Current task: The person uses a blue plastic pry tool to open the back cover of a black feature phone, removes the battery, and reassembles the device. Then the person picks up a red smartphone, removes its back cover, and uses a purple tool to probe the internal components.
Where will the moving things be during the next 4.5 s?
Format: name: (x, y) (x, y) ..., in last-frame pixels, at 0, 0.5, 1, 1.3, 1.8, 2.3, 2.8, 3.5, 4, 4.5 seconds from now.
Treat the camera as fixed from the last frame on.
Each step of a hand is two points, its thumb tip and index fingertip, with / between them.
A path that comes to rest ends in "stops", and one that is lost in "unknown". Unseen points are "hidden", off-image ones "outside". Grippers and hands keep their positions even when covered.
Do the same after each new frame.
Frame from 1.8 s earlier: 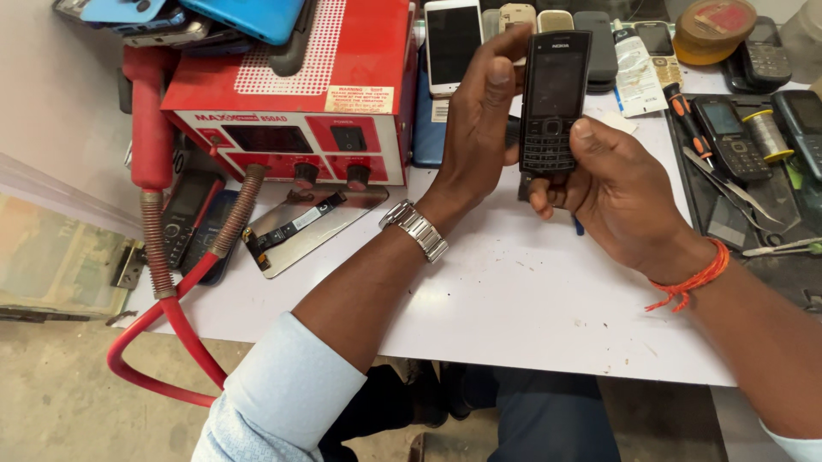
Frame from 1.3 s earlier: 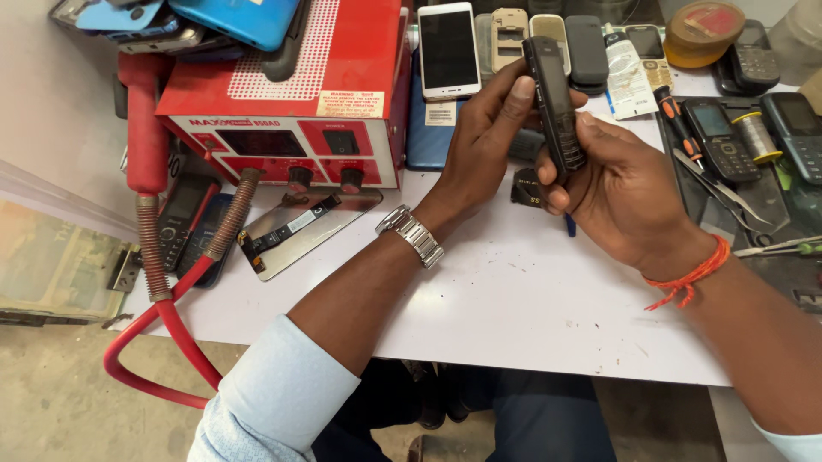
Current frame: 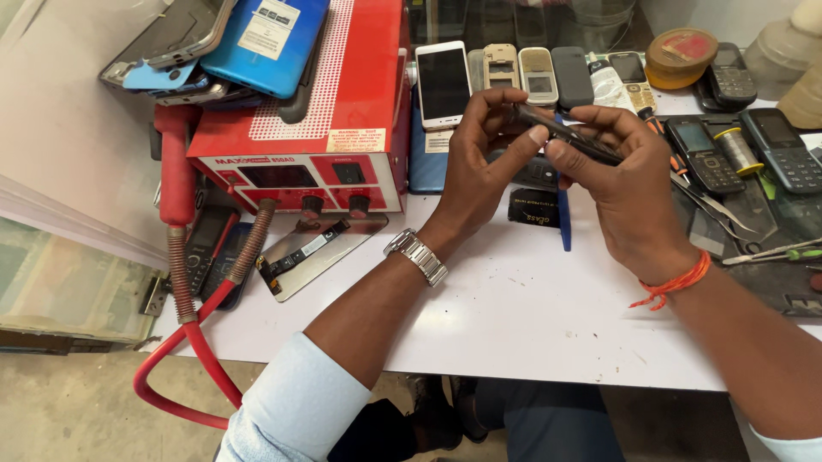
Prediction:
black Nokia feature phone: (568, 133) (571, 135) (568, 136) (588, 117) (570, 143) (553, 141) (547, 134) (540, 138) stops
left hand: (539, 134)/(525, 99) (538, 134)/(532, 91) (537, 134)/(528, 99) (542, 140)/(539, 114) (546, 144)/(534, 83) (542, 146)/(544, 96) (540, 145)/(545, 99) (528, 134)/(538, 105) (527, 130)/(541, 105) (520, 130)/(541, 107)
right hand: (554, 148)/(571, 113) (544, 158)/(624, 92) (549, 157)/(624, 84) (566, 145)/(598, 94) (578, 157)/(554, 145) (560, 163)/(542, 159) (558, 148)/(544, 162) (551, 150)/(537, 164) stops

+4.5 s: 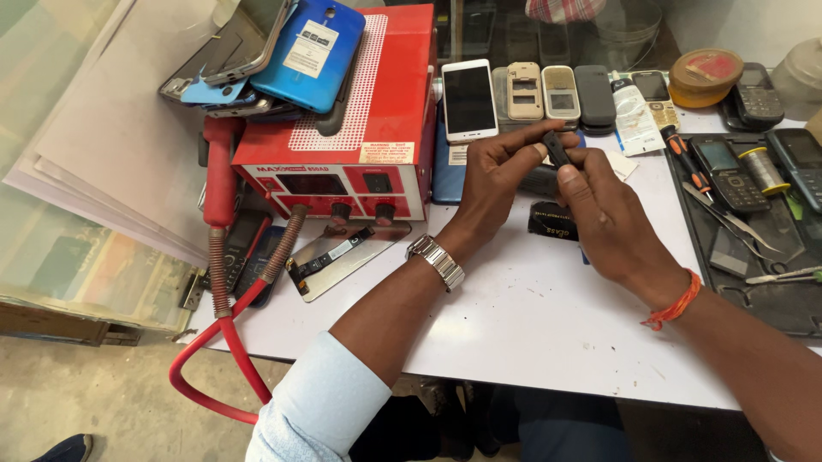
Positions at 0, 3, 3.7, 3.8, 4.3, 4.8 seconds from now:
black Nokia feature phone: (559, 154) (564, 145) (564, 154) (567, 154) (571, 158) (583, 178)
left hand: (541, 145)/(563, 123) (542, 146)/(549, 141) (548, 144)/(563, 137) (551, 149)/(566, 137) (562, 159)/(570, 132) (566, 160)/(573, 129)

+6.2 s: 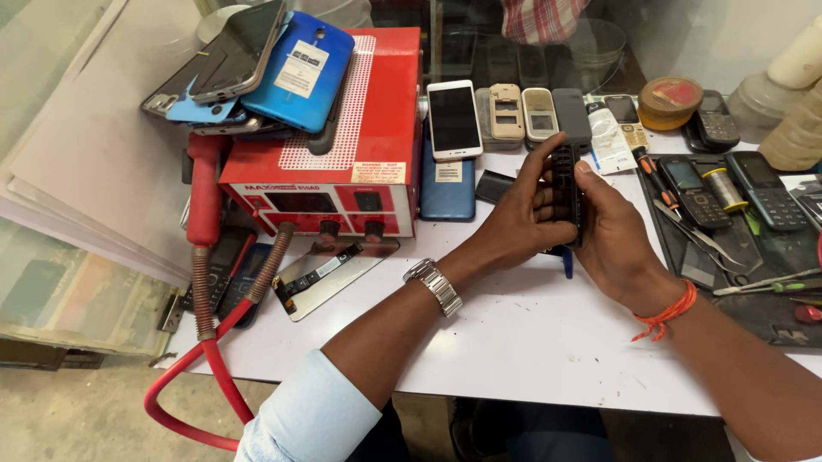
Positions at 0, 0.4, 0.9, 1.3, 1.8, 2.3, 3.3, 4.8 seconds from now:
black Nokia feature phone: (566, 193) (565, 191) (571, 189) (587, 183) (585, 180) (571, 180) (560, 162) (578, 169)
left hand: (570, 233)/(563, 134) (572, 230)/(563, 131) (567, 234)/(560, 134) (569, 248)/(571, 136) (587, 248)/(564, 122) (592, 250)/(547, 115) (561, 203)/(538, 115) (577, 202)/(564, 157)
right hand: (584, 166)/(544, 178) (586, 164)/(544, 176) (602, 157)/(544, 175) (621, 147)/(557, 165) (619, 146)/(556, 165) (589, 162)/(543, 179) (559, 186)/(555, 162) (582, 174)/(603, 118)

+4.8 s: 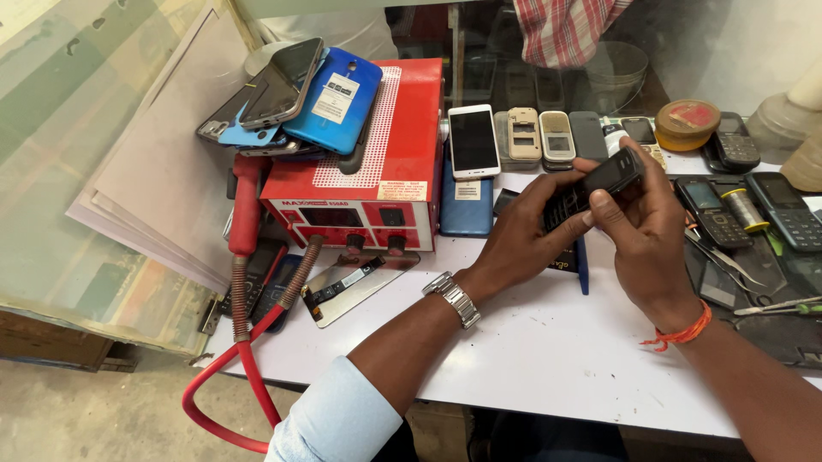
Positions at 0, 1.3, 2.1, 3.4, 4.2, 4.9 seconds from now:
black Nokia feature phone: (595, 189) (562, 167) (536, 165) (561, 185) (555, 183) (563, 188)
left hand: (593, 220)/(581, 177) (577, 191)/(551, 164) (556, 182)/(530, 155) (560, 209)/(558, 150) (575, 209)/(548, 145) (574, 215)/(561, 146)

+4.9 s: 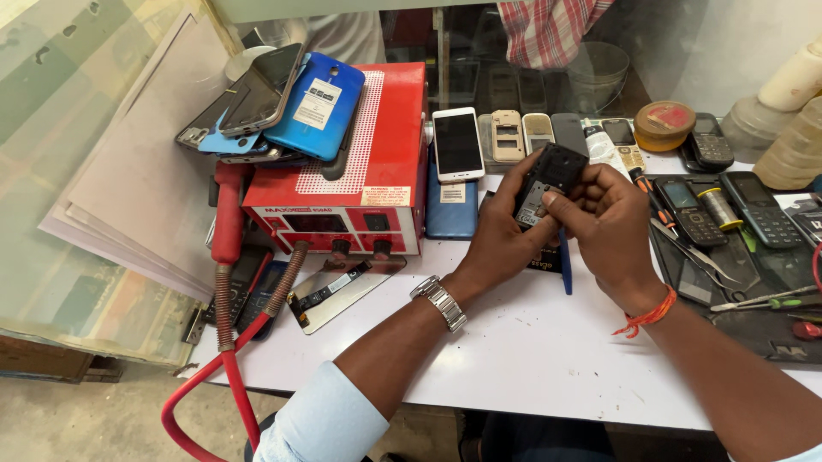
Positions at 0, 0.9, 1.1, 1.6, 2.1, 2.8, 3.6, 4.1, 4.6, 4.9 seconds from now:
left hand: (557, 216)/(543, 148) (532, 207)/(540, 158) (533, 203)/(541, 157) (533, 200)/(539, 156) (534, 195)/(538, 155) (533, 201)/(534, 157) (535, 209)/(540, 158) (534, 220)/(545, 156) (522, 220)/(545, 153) (523, 221)/(546, 154)
right hand: (549, 197)/(557, 184) (553, 195)/(554, 193) (553, 194)/(553, 191) (553, 195)/(554, 188) (551, 197)/(552, 187) (548, 200)/(551, 186) (554, 195)/(553, 192) (587, 179)/(561, 185) stops

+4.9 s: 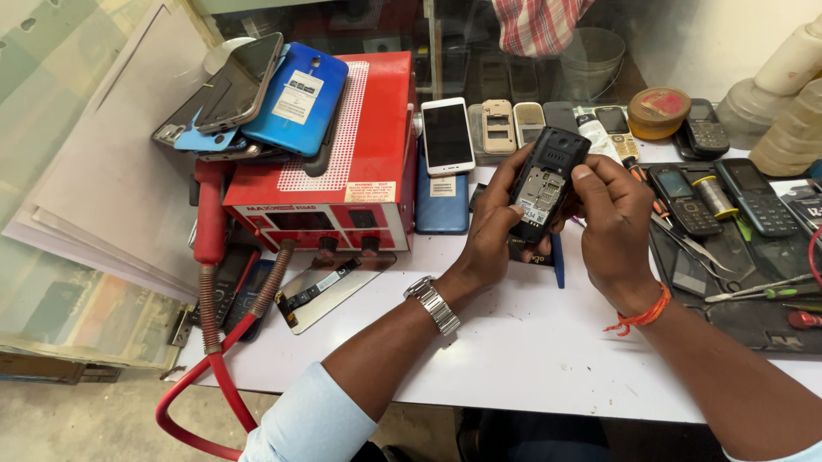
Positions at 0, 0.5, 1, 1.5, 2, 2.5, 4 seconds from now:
black Nokia feature phone: (545, 184) (545, 184) (547, 182) (560, 176) (565, 176) (553, 188) (543, 191)
left hand: (514, 214)/(537, 144) (517, 214)/(538, 144) (518, 195)/(540, 140) (553, 196)/(550, 139) (565, 213)/(542, 142) (531, 177)/(515, 144) (515, 169)/(536, 153)
right hand: (581, 168)/(556, 178) (582, 167)/(556, 174) (581, 168)/(556, 173) (588, 156)/(564, 142) (575, 171)/(553, 146) (582, 168)/(531, 179) (563, 169)/(535, 181)

